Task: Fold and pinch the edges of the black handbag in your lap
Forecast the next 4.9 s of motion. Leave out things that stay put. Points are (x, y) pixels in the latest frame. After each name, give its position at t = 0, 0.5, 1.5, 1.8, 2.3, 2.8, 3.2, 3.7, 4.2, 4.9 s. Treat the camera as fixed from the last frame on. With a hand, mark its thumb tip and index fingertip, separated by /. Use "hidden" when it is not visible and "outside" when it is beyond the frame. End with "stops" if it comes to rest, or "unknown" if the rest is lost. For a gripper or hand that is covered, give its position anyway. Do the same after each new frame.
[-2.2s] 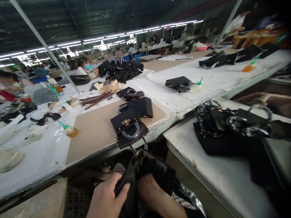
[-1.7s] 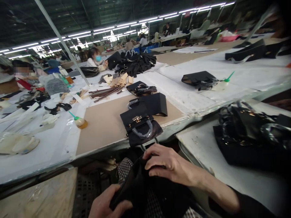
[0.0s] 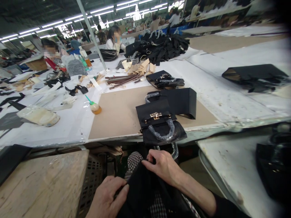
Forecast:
black handbag with zipper lining: (150, 193) (149, 195) (155, 198) (156, 193) (164, 191) (165, 189) (171, 188) (189, 210) outside (203, 209)
left hand: (128, 185)/(128, 191) (136, 166)/(134, 173) (137, 185)/(137, 175) (142, 168)/(140, 175) (151, 172)/(155, 168) (156, 171)/(156, 165) (159, 164)/(159, 165) (161, 185)/(162, 182) (188, 207)/(206, 205) (189, 184)/(187, 185)
right hand: (145, 161)/(151, 163) (144, 161)/(150, 163) (148, 164)/(154, 166) (150, 166)/(156, 166) (165, 167)/(169, 174) (167, 167)/(168, 168) (182, 182)/(180, 167) outside/(208, 203) outside/(208, 193) (227, 213)/(210, 198)

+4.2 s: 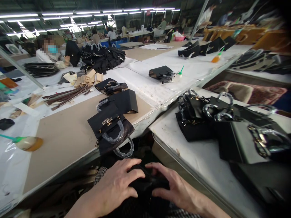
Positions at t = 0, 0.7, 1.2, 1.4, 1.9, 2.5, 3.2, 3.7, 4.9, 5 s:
black handbag with zipper lining: (145, 194) (143, 184) (145, 183) (145, 183) (146, 188) (137, 186) (140, 184) (142, 185) (148, 176) (145, 185)
left hand: (134, 192)/(143, 180) (133, 170)/(131, 173) (134, 161)/(130, 167) (134, 162)/(129, 166) (134, 164)/(130, 169) (124, 164)/(118, 170) (126, 164)/(129, 163) (126, 160)/(129, 165) (126, 177)/(126, 174) (123, 179)/(125, 177)
right hand: (155, 194)/(146, 168) (155, 174)/(149, 170) (154, 169)/(150, 172) (154, 168)/(152, 176) (138, 172)/(143, 175) (134, 168)/(132, 174) (135, 166)/(140, 173) (134, 167)/(138, 171) (139, 175)/(126, 164) (133, 175)/(124, 167)

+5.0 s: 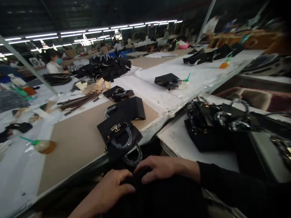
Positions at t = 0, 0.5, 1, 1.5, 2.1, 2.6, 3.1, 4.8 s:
black handbag with zipper lining: (157, 199) (152, 199) (148, 205) (151, 207) (158, 207) (156, 205) (153, 213) hidden
left hand: (133, 191)/(135, 188) (131, 186)/(127, 196) (122, 192)/(121, 203) (123, 211)/(130, 202) (132, 190)/(130, 204) unknown
right hand: (144, 187)/(133, 177) (137, 183)/(136, 186) (139, 184)/(142, 188) (129, 193)/(125, 190) (136, 191)/(133, 192) (137, 186)/(140, 190) (144, 179)/(150, 183) unknown

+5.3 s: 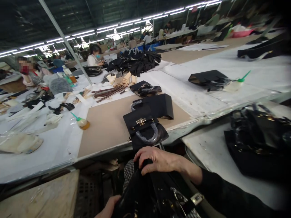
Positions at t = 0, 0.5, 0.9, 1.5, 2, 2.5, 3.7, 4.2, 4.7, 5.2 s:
black handbag with zipper lining: (155, 194) (138, 190) (139, 191) (138, 189) (140, 188) (140, 186) (146, 195) (152, 203) (177, 197) (174, 189)
right hand: (142, 175)/(139, 170) (128, 169)/(133, 169) (129, 164)/(131, 166) (131, 160)/(135, 165) (132, 163)/(136, 167) (132, 169)/(136, 170) (151, 207)/(148, 166) (182, 214)/(168, 188) (213, 207)/(203, 212) (200, 189)/(189, 171)

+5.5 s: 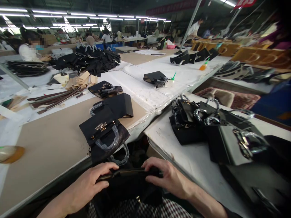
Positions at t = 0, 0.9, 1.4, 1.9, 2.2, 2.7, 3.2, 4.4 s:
black handbag with zipper lining: (130, 188) (130, 185) (130, 186) (129, 186) (132, 182) (131, 181) (131, 187) (132, 189)
left hand: (109, 183)/(120, 171) (109, 181)/(118, 175) (110, 181)/(119, 182) (115, 178)/(114, 180) (119, 166)/(110, 173) (119, 163)/(112, 171) (120, 166)/(112, 172) (117, 175)/(113, 171)
right hand: (148, 179)/(146, 173) (147, 175)/(145, 171) (144, 173)/(141, 173) (141, 170)/(141, 174) (142, 165)/(142, 162) (141, 161)/(141, 158) (126, 172)/(134, 174) (122, 179)/(123, 178)

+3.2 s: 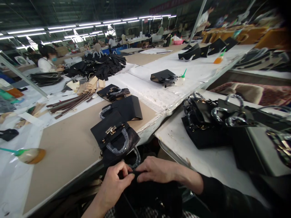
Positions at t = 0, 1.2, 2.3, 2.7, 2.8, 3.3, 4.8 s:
black handbag with zipper lining: (145, 197) (146, 199) (148, 204) (149, 206) (149, 205) (148, 205) (150, 204)
left hand: (132, 173)/(124, 179) (130, 182)/(126, 178) (126, 187)/(122, 186) (127, 188)/(121, 186) (127, 187)/(122, 186) (126, 186)/(122, 186) (127, 181)/(128, 187)
right hand: (139, 179)/(148, 182) (135, 187)/(136, 185) (130, 179)/(130, 180) (128, 179)/(132, 183) (128, 179)/(132, 183) (131, 179)/(129, 181) (134, 179)/(133, 178)

